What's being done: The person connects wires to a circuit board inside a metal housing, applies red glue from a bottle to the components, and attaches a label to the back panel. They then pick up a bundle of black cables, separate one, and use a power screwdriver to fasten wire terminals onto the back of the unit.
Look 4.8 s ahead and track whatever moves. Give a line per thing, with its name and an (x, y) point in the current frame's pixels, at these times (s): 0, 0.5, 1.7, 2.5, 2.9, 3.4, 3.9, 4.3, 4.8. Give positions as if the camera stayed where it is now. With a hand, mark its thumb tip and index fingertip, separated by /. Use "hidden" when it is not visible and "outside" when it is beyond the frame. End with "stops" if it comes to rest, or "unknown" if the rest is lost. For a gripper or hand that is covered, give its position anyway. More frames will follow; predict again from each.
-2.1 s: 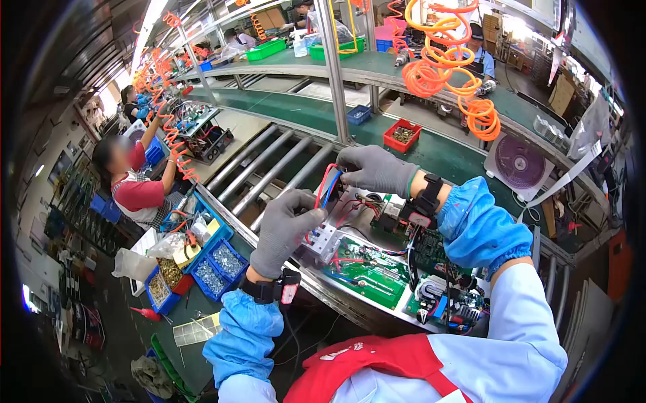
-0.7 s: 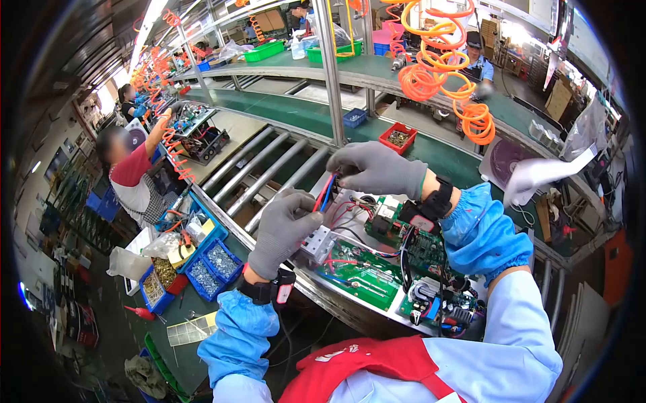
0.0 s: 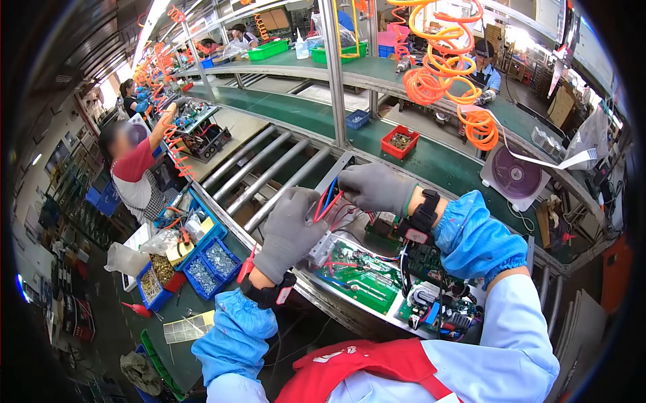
red and blue wire bundle: (328, 199) (326, 201) (320, 210) stops
handful of small metal washers: hidden hidden (214, 252) (239, 251) (265, 251) hidden hidden hidden (294, 207)
left hand: (323, 222)/(315, 198) (321, 221)/(313, 198) (226, 261)/(224, 259) (231, 250)/(241, 243) (252, 248)/(263, 244) (259, 210)/(270, 209) (267, 207)/(277, 207) (275, 205)/(286, 206) (285, 200)/(293, 213)
right hand: (348, 194)/(347, 188) (343, 190)/(341, 183) (322, 223)/(333, 221) (246, 266)/(257, 257) (279, 240)/(284, 244) (344, 188)/(342, 192) (337, 187)/(337, 190) (336, 189)/(332, 196) (303, 206)/(298, 195)

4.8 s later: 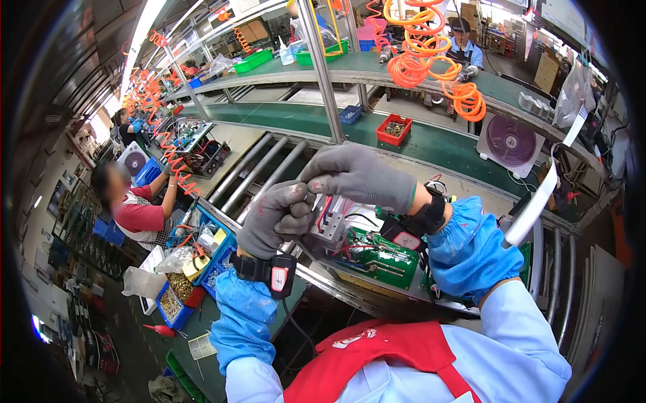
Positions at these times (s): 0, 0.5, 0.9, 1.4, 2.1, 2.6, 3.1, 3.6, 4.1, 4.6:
left hand: (297, 186)/(306, 197) (282, 191)/(287, 188) (292, 194)/(303, 196) (295, 197)/(301, 190) (288, 183)/(295, 179) (285, 195)/(291, 191) (297, 206)/(304, 203) (284, 235)/(285, 243) (222, 280)/(217, 281) (225, 286)/(226, 285)
right hand: (315, 187)/(308, 180) (346, 165)/(347, 169) (345, 167)/(349, 174) (346, 167)/(353, 172) (318, 170)/(323, 178) (352, 158)/(351, 160) (352, 165)/(354, 169) (347, 165)/(346, 170) (347, 161)/(344, 165) (352, 161)/(347, 163)

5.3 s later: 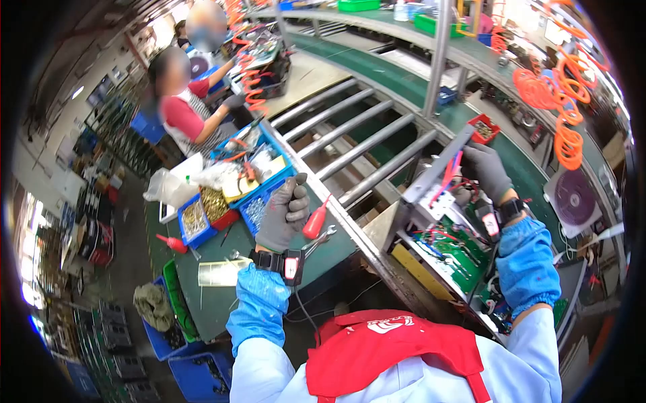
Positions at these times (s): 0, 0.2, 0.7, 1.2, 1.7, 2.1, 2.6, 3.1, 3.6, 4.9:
handful of small silver nuts: (300, 182) (347, 177) hidden hidden hidden hidden hidden hidden hidden hidden
left hand: (287, 180)/(303, 178) (345, 162)/(357, 155) (462, 158)/(463, 146) (405, 140)/(410, 139) (411, 160)/(417, 153) (415, 162)/(422, 162) (416, 160)/(417, 155) (417, 161)/(419, 155) stops
right hand: (466, 147)/(460, 150) (484, 140)/(478, 143) (482, 152)/(465, 161) (480, 152)/(477, 155) (465, 156)/(464, 155) (462, 157)/(463, 153) (465, 152)/(463, 159) (461, 155)/(467, 155) (465, 153)/(464, 154) (470, 159)/(464, 156)

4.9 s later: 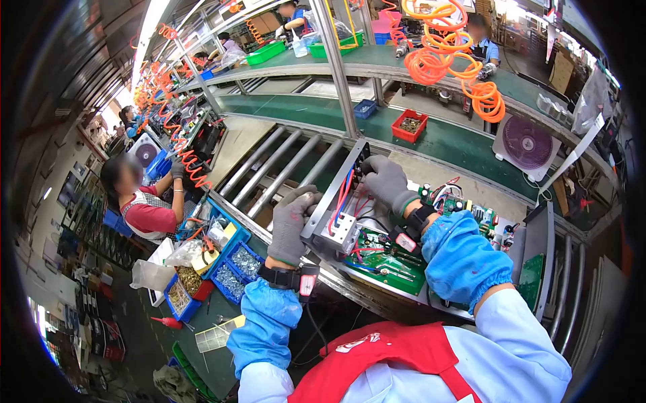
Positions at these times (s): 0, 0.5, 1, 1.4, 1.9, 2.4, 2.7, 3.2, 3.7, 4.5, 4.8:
left hand: (308, 195)/(314, 188) (319, 177)/(324, 167) (309, 180)/(311, 169) (303, 188)/(309, 179) (306, 191)/(309, 180) stops
right hand: (367, 171)/(364, 170) (338, 169)/(335, 172) (362, 162)/(362, 165) (364, 164)/(367, 161) (364, 164)/(367, 162) (365, 161)/(367, 163) (365, 162)/(368, 163) (364, 161)/(370, 165) (363, 163)/(368, 165) (363, 161)/(368, 162) (366, 159)/(370, 164)

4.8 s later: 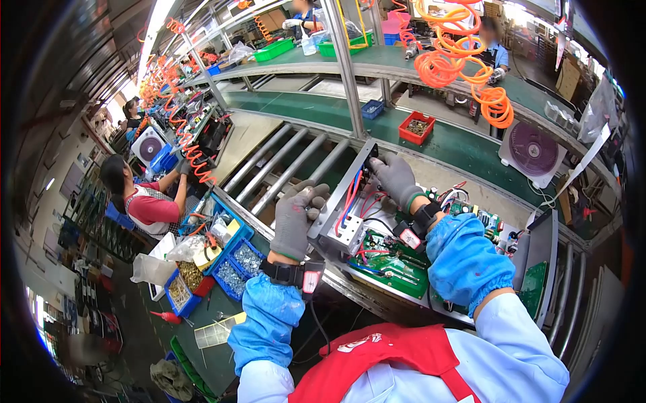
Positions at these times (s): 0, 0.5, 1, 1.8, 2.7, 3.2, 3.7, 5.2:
left hand: (309, 192)/(314, 183) (308, 189)/(312, 183) (311, 188)/(315, 184) (330, 176)/(342, 166) (320, 189)/(325, 186) (321, 190)/(328, 188) (309, 221)/(317, 219) (336, 211)/(328, 199)
right hand: (374, 160)/(378, 165) (373, 159)/(375, 164) (373, 162)/(375, 169) (344, 172)/(343, 183) (365, 180)/(368, 176) (364, 176)/(368, 178) (365, 175)/(367, 175) (417, 130)/(426, 130)

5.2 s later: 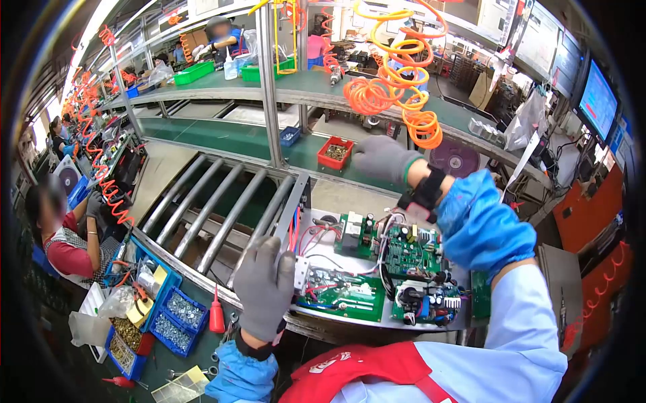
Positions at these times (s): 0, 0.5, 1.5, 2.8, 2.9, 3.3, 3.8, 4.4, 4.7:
open metal housing with circuit boards: (382, 267) (360, 243) (395, 257) (378, 268) (377, 267) stops
silver pneumatic screwdriver: hidden hidden (376, 167) (373, 202) (372, 202) (368, 204) stops
left hand: (288, 256)/(276, 244) (286, 251)/(271, 236) (313, 212)/(316, 218) (317, 210)/(291, 205) (312, 208)/(292, 207) stops
right hand: (357, 161)/(364, 159) (401, 115)/(404, 114) (422, 190)/(409, 177) (384, 226)/(367, 188) (384, 227)/(368, 190) (380, 227)/(365, 193) (378, 229)/(363, 193) stops

